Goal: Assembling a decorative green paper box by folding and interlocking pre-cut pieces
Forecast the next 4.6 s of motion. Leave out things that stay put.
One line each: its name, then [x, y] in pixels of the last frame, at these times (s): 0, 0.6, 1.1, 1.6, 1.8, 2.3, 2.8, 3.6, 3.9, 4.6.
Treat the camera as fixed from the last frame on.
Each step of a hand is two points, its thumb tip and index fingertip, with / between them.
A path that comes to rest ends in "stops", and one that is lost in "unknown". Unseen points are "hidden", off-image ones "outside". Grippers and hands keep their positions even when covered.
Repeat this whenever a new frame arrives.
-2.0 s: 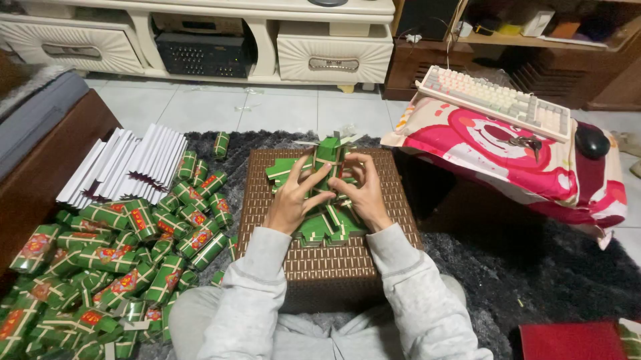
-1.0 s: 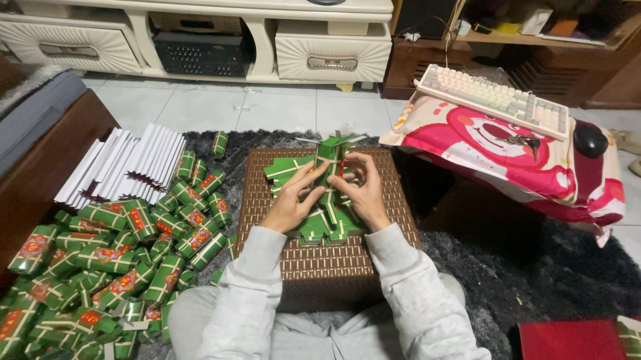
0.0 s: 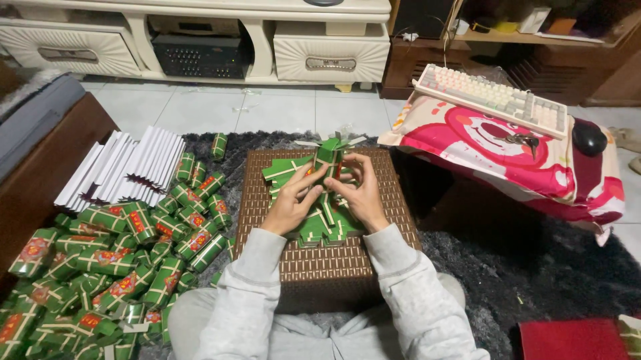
green paper box with white-backed tabs: [327, 162] [330, 166] [332, 168] [334, 168] [333, 169] [335, 170] [333, 167] [329, 169] [329, 175] [308, 174]
left hand: [321, 187]/[329, 165] [328, 193]/[309, 161] [326, 194]/[311, 167] [331, 196]/[319, 171] [331, 193]/[321, 175] [331, 192]/[330, 185] [328, 191]/[327, 173] [321, 191]/[316, 168] [326, 193]/[321, 183] [315, 188]/[295, 159]
right hand: [324, 182]/[344, 156] [323, 189]/[342, 156] [326, 184]/[339, 170] [323, 186]/[341, 173] [325, 189]/[340, 175] [325, 191]/[339, 170] [332, 185]/[338, 166] [334, 189]/[339, 157] [336, 191]/[340, 159] [365, 176]/[381, 147]

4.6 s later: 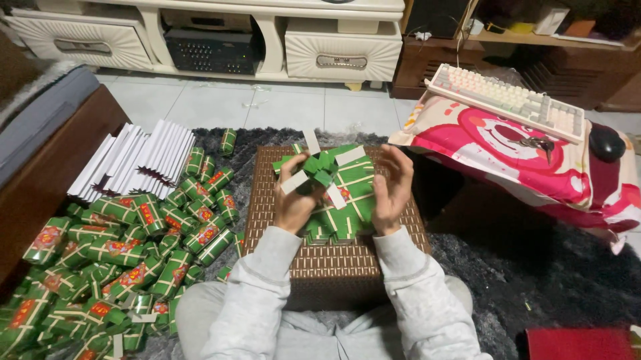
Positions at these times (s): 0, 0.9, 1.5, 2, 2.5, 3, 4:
green paper box with white-backed tabs: [319, 172] [326, 179] [327, 177] [329, 177] [334, 172] stops
left hand: [325, 186]/[306, 157] [327, 185]/[318, 159] [327, 187]/[319, 158] [329, 189]/[324, 158] [328, 196]/[323, 165] [336, 198]/[323, 166] [345, 190]/[333, 171]
right hand: [377, 175]/[394, 146] [333, 194]/[341, 179] [338, 187]/[343, 181] [335, 185]/[347, 180] [340, 189]/[335, 175] [337, 187]/[332, 183] [345, 185]/[338, 181]

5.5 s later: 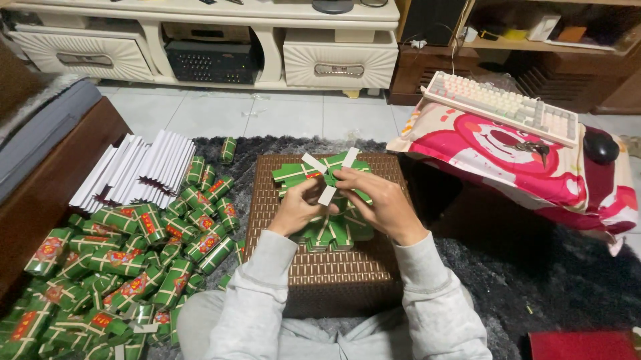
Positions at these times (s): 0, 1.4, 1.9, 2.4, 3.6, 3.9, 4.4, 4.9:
left hand: [346, 209]/[339, 189] [352, 206]/[337, 184] [334, 196]/[324, 176] [333, 200]/[321, 173] [322, 176]/[322, 171] [321, 177]/[324, 173] [333, 190]/[330, 178] [331, 188]/[328, 178]
right hand: [340, 193]/[334, 188] [338, 195]/[331, 189] [357, 197]/[373, 164] [330, 184]/[340, 162] [336, 180]/[339, 172] [336, 183]/[335, 177] [339, 182]/[344, 155] [339, 183]/[343, 164]

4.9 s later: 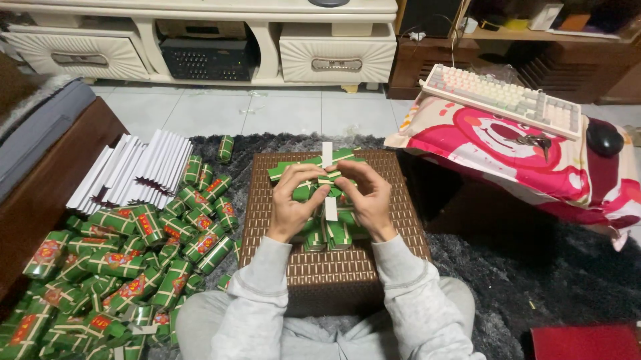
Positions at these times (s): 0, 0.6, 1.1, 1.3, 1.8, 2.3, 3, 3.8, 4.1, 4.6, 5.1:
left hand: [328, 185]/[325, 175] [327, 185]/[323, 174] [330, 185]/[323, 176] [328, 184]/[322, 175] [325, 179]/[319, 166] [331, 185]/[303, 157] [322, 178]/[320, 168] [323, 177]/[325, 169] [322, 179]/[331, 168] [331, 176]/[330, 173] [329, 180]/[328, 180]
right hand: [336, 179]/[340, 160] [335, 182]/[342, 164] [333, 184]/[341, 166] [333, 184]/[339, 167] [332, 184]/[338, 158] [335, 186]/[346, 166] [351, 172]/[355, 163] [345, 183]/[341, 176] [346, 178]/[342, 172] [343, 175]/[342, 172] [341, 175]/[342, 176]

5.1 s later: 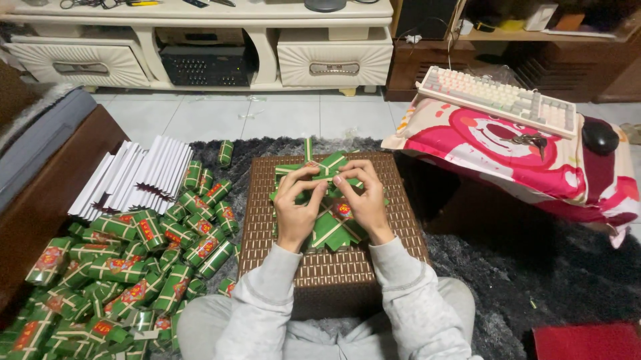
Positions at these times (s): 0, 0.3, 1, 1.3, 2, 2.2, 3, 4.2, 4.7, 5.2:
green paper box with white-backed tabs: [322, 178] [321, 177] [318, 162] [320, 166] [328, 180] [319, 180] [311, 189] [313, 195] [317, 196] [310, 192]
left hand: [325, 183]/[324, 183] [320, 181]/[318, 183] [313, 176]/[293, 165] [322, 189]/[293, 164] [333, 209]/[322, 185] [334, 207]/[317, 183] [327, 204]/[310, 168] [322, 200]/[313, 171] [333, 209]/[320, 173] [330, 199]/[307, 170]
right hand: [336, 178]/[338, 179] [333, 181]/[334, 182] [329, 187]/[332, 186] [340, 187]/[339, 192] [320, 201]/[329, 174] [339, 183]/[343, 159] [326, 197]/[326, 185] [330, 198]/[330, 183] [327, 198]/[330, 186] [335, 194]/[340, 175]

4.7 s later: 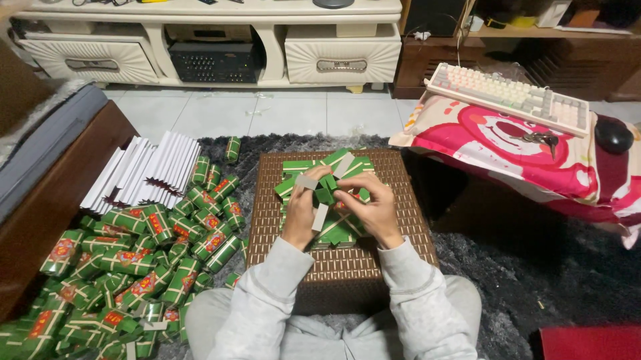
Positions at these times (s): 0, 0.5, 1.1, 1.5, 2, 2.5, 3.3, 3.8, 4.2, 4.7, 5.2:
green paper box with white-backed tabs: [324, 191] [318, 187] [329, 184] [332, 186] [335, 181] [338, 179] [341, 181] [340, 167] [336, 168] [335, 165] [334, 161]
left hand: [341, 205]/[328, 168] [337, 195]/[315, 166] [348, 201]/[322, 162] [319, 183]/[328, 169] [335, 176]/[312, 161] [326, 175]/[305, 161] [339, 183]/[336, 176] [334, 172]/[339, 167] [332, 177]/[335, 173] [333, 173]/[325, 179] [324, 171]/[323, 178]
right hand: [335, 193]/[338, 181] [344, 190]/[348, 170] [342, 185]/[346, 160] [347, 182]/[348, 154] [348, 179]/[354, 163] [353, 177]/[351, 171] [354, 175]/[353, 170] [351, 163]/[348, 155] [342, 179]/[345, 168] [337, 177]/[339, 177] [332, 179]/[336, 179]

